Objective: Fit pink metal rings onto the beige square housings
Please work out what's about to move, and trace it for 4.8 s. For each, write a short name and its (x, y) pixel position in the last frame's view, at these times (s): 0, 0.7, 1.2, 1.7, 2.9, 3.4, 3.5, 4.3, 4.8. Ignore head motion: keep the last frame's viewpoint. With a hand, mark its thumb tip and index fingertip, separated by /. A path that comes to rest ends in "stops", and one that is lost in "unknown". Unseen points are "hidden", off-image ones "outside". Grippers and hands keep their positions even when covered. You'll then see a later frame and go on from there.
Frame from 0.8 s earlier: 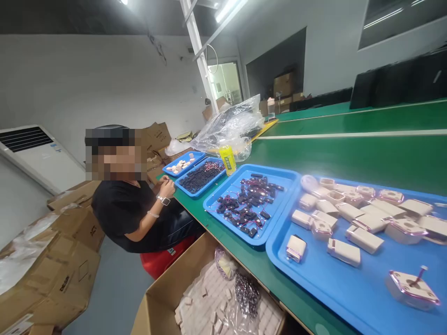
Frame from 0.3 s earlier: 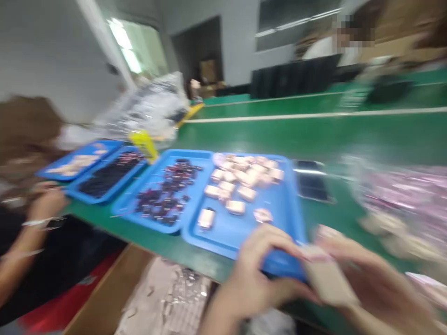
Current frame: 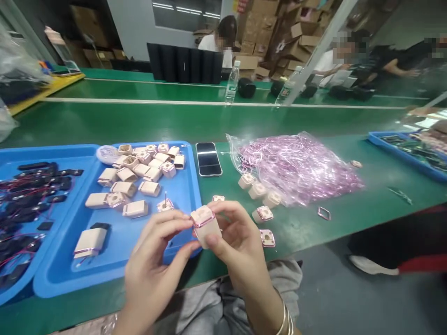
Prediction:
beige square housing: (206, 227) (213, 240) (205, 239) (197, 264) (261, 246) (236, 202) (235, 209) stops
pink metal ring: (204, 221) (213, 228) (205, 228) (199, 241) (259, 238) (239, 201) (236, 208) stops
bunch of pink metal rings: hidden hidden hidden hidden hidden hidden hidden (270, 162) (226, 168)
clear plastic bag of pink rings: (297, 167) (297, 167) (297, 167) (297, 167) (297, 167) (297, 167) (297, 167) (301, 155) (309, 160)
left hand: (190, 237)/(190, 225) (216, 244)/(202, 226) (207, 241)/(196, 226) (214, 260)/(188, 228) unknown
right hand: (198, 232)/(209, 210) (222, 228)/(204, 222) (209, 252)/(217, 225) (189, 290)/(214, 240) (324, 248)/(281, 245) (300, 191)/(297, 186) (300, 183)/(295, 181) (305, 156)/(300, 165) (293, 162)/(290, 161)

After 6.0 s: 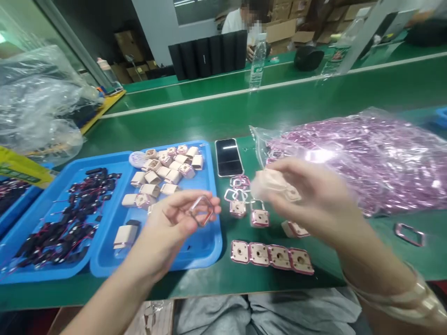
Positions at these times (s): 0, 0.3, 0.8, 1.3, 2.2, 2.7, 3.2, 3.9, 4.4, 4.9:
beige square housing: (272, 186) (207, 259) (173, 295) (171, 298) (182, 314) (190, 317) (234, 201) (268, 183) stops
beige square housing: (290, 193) (290, 193) (290, 193) (290, 193) (290, 193) (290, 193) (290, 193) (294, 181) (340, 178) (253, 244)
pink metal ring: (201, 211) (181, 253) (151, 302) (146, 309) (171, 318) (183, 319) (238, 201) (269, 181) stops
pink metal ring: hidden hidden hidden hidden hidden hidden hidden (248, 175) (261, 157) (227, 230)
left hand: (208, 221)/(212, 195) (191, 276)/(181, 235) (163, 332)/(154, 281) (156, 323)/(146, 289) outside/(166, 296) outside/(180, 287) (239, 208)/(235, 192) (247, 180)/(253, 171) (262, 158)/(254, 162) (222, 228)/(229, 214)
right hand: (262, 189)/(261, 180) (213, 274)/(210, 232) (167, 305)/(180, 273) (159, 314)/(182, 280) (184, 311)/(195, 319) (193, 320)/(198, 330) (335, 232)/(349, 212) (296, 180)/(296, 174) (350, 183)/(361, 146) (243, 253)/(253, 229)

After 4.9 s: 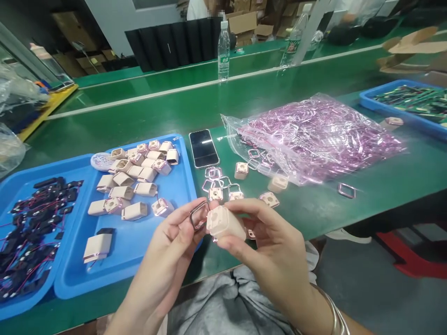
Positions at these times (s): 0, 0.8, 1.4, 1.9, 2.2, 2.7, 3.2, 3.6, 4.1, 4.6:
beige square housing: (225, 224) (217, 236) (215, 248) (237, 246) (262, 253) (301, 208) stops
beige square housing: (278, 183) (278, 183) (278, 183) (278, 183) (278, 183) (278, 183) (279, 179) (285, 179) (292, 172) (253, 209)
pink metal ring: (199, 216) (214, 234) (223, 246) (231, 242) (256, 254) (311, 203) stops
pink metal ring: hidden hidden hidden hidden hidden hidden (211, 163) (124, 241) (98, 273) (116, 278)
left hand: (193, 214)/(201, 201) (215, 242)/(211, 214) (220, 258)/(224, 232) (240, 244)/(245, 221) (275, 265)/(266, 237) (226, 174)/(223, 178) (220, 172)/(204, 181) (138, 237)/(124, 258) (105, 271)/(100, 289) (104, 292)/(129, 252)
right hand: (215, 234)/(223, 210) (222, 224)/(209, 219) (220, 228)/(212, 210) (249, 272)/(238, 209) (271, 279)/(274, 223) (303, 199)/(316, 177) (279, 181)/(288, 170) (279, 177)/(278, 173) (283, 184)/(290, 167) unknown

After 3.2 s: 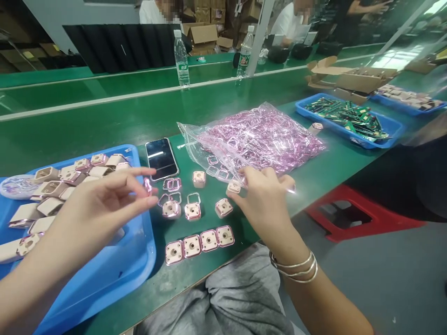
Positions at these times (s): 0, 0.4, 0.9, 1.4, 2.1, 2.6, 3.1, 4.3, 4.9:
beige square housing: (234, 188) (239, 186) (242, 181) (205, 224) outside outside outside outside outside
pink metal ring: (149, 186) (6, 319) outside outside outside outside outside outside outside
left hand: (158, 196)/(142, 207) (23, 309)/outside outside outside/(34, 321) outside outside outside outside outside

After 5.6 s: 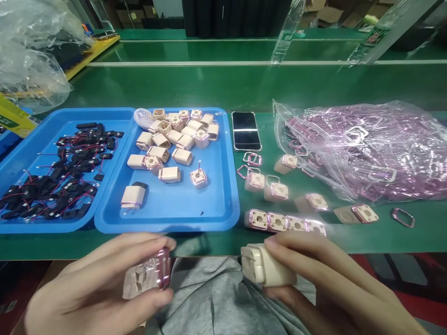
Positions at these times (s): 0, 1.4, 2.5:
beige square housing: (267, 265) (239, 255) (239, 264)
right hand: (264, 275)/(255, 251) (237, 288)/(242, 238) (245, 273)/(251, 246)

